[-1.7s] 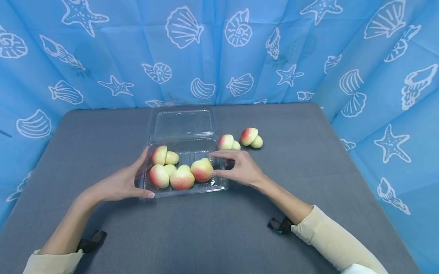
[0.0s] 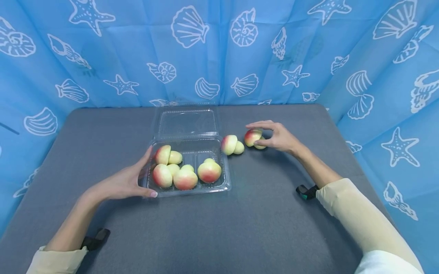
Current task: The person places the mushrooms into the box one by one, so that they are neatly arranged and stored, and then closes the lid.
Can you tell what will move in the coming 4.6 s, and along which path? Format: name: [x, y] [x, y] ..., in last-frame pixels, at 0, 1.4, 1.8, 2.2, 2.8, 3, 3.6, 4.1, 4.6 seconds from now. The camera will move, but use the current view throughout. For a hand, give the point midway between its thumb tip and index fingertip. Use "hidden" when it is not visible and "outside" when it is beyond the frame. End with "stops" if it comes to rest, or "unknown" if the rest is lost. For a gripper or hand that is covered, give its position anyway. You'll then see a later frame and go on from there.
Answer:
yellow and red toy mushroom: [255, 139] [257, 133] [251, 132] [243, 131] [225, 135] [220, 137] [203, 142] [194, 149] [191, 152]
right hand: [255, 136] [259, 132] [252, 132] [245, 131] [226, 136] [221, 137] [204, 143] [198, 150] [195, 154]

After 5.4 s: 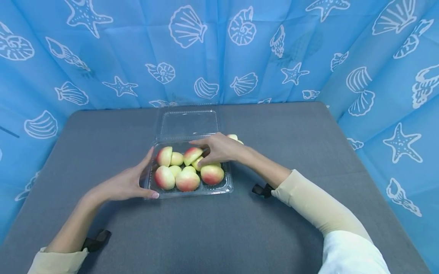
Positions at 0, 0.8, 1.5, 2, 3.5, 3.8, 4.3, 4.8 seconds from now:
yellow and red toy mushroom: [234, 140] [234, 140] [234, 140] [233, 146] [236, 136] [234, 135] [223, 139] [214, 144]
right hand: [197, 155] [215, 145] [231, 136] [237, 142] [243, 136] [240, 135] [229, 139] [220, 145]

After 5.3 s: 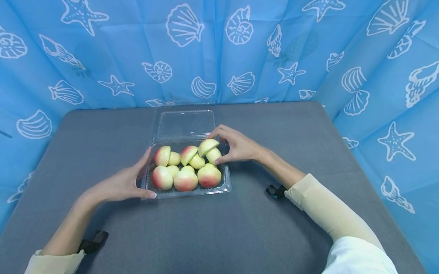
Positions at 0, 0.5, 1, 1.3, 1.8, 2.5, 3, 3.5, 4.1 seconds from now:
right hand: [214, 151] [214, 153] [216, 146] [220, 139] [220, 131] [224, 130] [223, 128] [226, 127] [229, 131]

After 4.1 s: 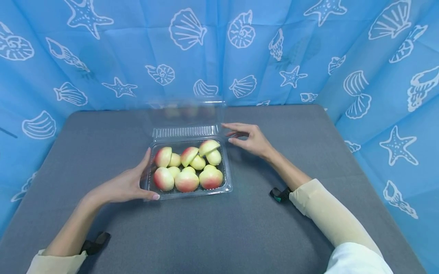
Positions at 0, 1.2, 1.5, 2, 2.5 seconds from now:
clear plastic box with hinged lid: [187, 151] [188, 163] stops
left hand: [159, 171] [153, 172] [153, 180] [155, 178] [157, 175]
right hand: [231, 134] [231, 145] [230, 152] [230, 162] [233, 166]

